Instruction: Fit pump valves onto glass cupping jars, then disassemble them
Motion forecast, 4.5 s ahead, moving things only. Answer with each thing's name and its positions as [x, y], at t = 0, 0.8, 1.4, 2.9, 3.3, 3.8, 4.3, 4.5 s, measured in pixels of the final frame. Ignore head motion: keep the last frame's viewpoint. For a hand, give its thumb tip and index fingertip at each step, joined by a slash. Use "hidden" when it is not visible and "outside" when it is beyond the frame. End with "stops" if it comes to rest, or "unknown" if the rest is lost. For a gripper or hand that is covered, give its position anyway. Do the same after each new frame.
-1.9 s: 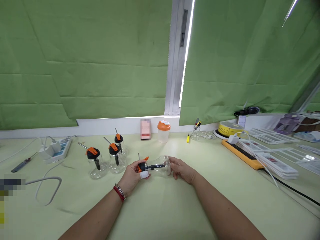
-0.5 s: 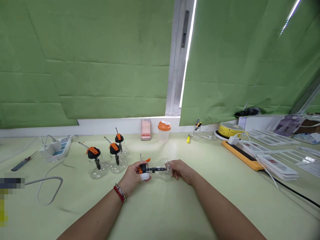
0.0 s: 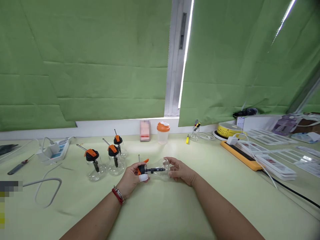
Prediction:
right hand: [169, 173]/[165, 159] [169, 163]/[165, 168] [168, 165]/[165, 170] [168, 172]/[164, 162] [168, 166]/[164, 165] [168, 172]/[164, 161] [168, 162]/[163, 166] [168, 173]/[164, 157]

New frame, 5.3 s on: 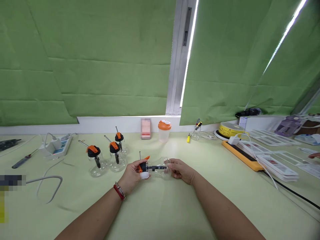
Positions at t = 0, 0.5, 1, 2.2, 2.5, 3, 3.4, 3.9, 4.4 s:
clear jar with black and orange pump: [155, 167] [155, 168] [154, 167] [172, 153] [171, 153] [171, 149] stops
clear jar with black and orange pump: [117, 157] [117, 157] [117, 157] [140, 155] [154, 153] [157, 148] stops
clear jar with black and orange pump: [121, 144] [121, 144] [121, 144] [121, 144] [121, 144] [121, 141] [133, 145] [143, 149] [143, 149]
clear jar body: [98, 166] [98, 166] [98, 166] [98, 166] [98, 166] [98, 166] [98, 166] [98, 166] [116, 155]
black pump head with orange lever: [94, 151] [94, 151] [94, 151] [94, 151] [94, 151] [94, 151] [94, 151] [94, 151] [113, 143]
left hand: [151, 175]/[149, 161] [150, 176]/[149, 161] [149, 171]/[148, 159] [145, 162]/[135, 149] [154, 162]/[150, 149] [137, 146]/[123, 138] [137, 150]/[131, 144] [122, 150]/[112, 139] [121, 153]/[112, 147]
right hand: [168, 165]/[165, 165] [169, 163]/[165, 166] [167, 173]/[165, 152] [171, 164]/[172, 154] [170, 164]/[172, 153] [169, 159]/[175, 148] stops

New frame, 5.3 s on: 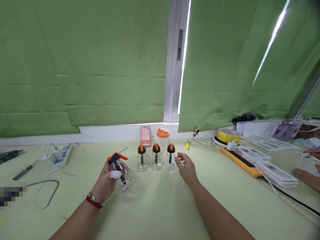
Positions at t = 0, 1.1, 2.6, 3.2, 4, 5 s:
clear jar body: [123, 179] [131, 212] [130, 207] [135, 196] [146, 187] [147, 184]
black pump head with orange lever: [114, 159] [133, 181] [128, 179] [123, 176] [128, 186] [129, 185]
black pump cylinder: [123, 179] [131, 207] [129, 203] [134, 194] [147, 185] [147, 183]
small metal nozzle tip: [127, 148] [155, 174] [154, 181] [151, 181] stops
left hand: [121, 173]/[121, 160] [137, 174]/[138, 184] [131, 172]/[133, 178] [124, 171]/[127, 171] [133, 173]/[130, 182] [134, 172]/[132, 184]
right hand: [176, 157]/[176, 154] [154, 171]/[156, 178] [154, 180]/[155, 180] [154, 174]/[154, 178] [150, 205]/[150, 170] [157, 196]/[146, 180]

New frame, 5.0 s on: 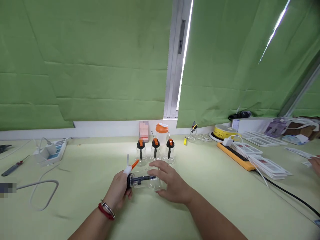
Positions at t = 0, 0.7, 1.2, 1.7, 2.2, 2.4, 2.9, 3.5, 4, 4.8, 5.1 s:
clear jar body: [148, 179] [187, 164] [199, 162] [197, 162] stops
black pump head with orange lever: [130, 179] [127, 179] [129, 180] [129, 179] [133, 182] [133, 182] [142, 176] [142, 178] stops
black pump cylinder: [147, 177] [145, 179] [148, 178] [147, 176] [150, 179] [146, 179] [155, 177] [153, 177] stops
left hand: [133, 167]/[132, 178] [131, 166]/[130, 177] [133, 168]/[130, 178] [132, 167]/[129, 177] [136, 168]/[137, 169] [132, 168]/[132, 162] [147, 178]/[146, 174] [147, 180]/[149, 179] [146, 180]/[148, 183] stops
right hand: [158, 189]/[147, 174] [189, 172]/[193, 159] [196, 169]/[205, 161] [193, 170]/[202, 162] [162, 187]/[156, 174] [154, 182]/[145, 176] [156, 178]/[155, 177] [155, 178]/[152, 174] stops

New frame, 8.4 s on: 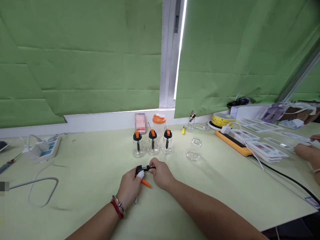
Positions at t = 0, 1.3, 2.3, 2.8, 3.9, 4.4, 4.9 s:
black pump head with orange lever: [139, 170] [139, 170] [139, 170] [139, 169] [125, 164] [135, 163] [118, 165]
black pump cylinder: [150, 167] [151, 167] [151, 167] [151, 167] [164, 164] [164, 162] [165, 161]
left hand: [142, 172]/[144, 175] [143, 171]/[144, 173] [143, 171]/[145, 175] [143, 171]/[146, 174] [129, 163]/[127, 163] [137, 160]/[137, 164] [123, 163]/[118, 168]
right hand: [152, 170]/[150, 166] [152, 170]/[149, 166] [152, 170]/[150, 165] [152, 170]/[150, 167] [162, 165]/[163, 166] [163, 161]/[164, 163] [164, 159]/[166, 162]

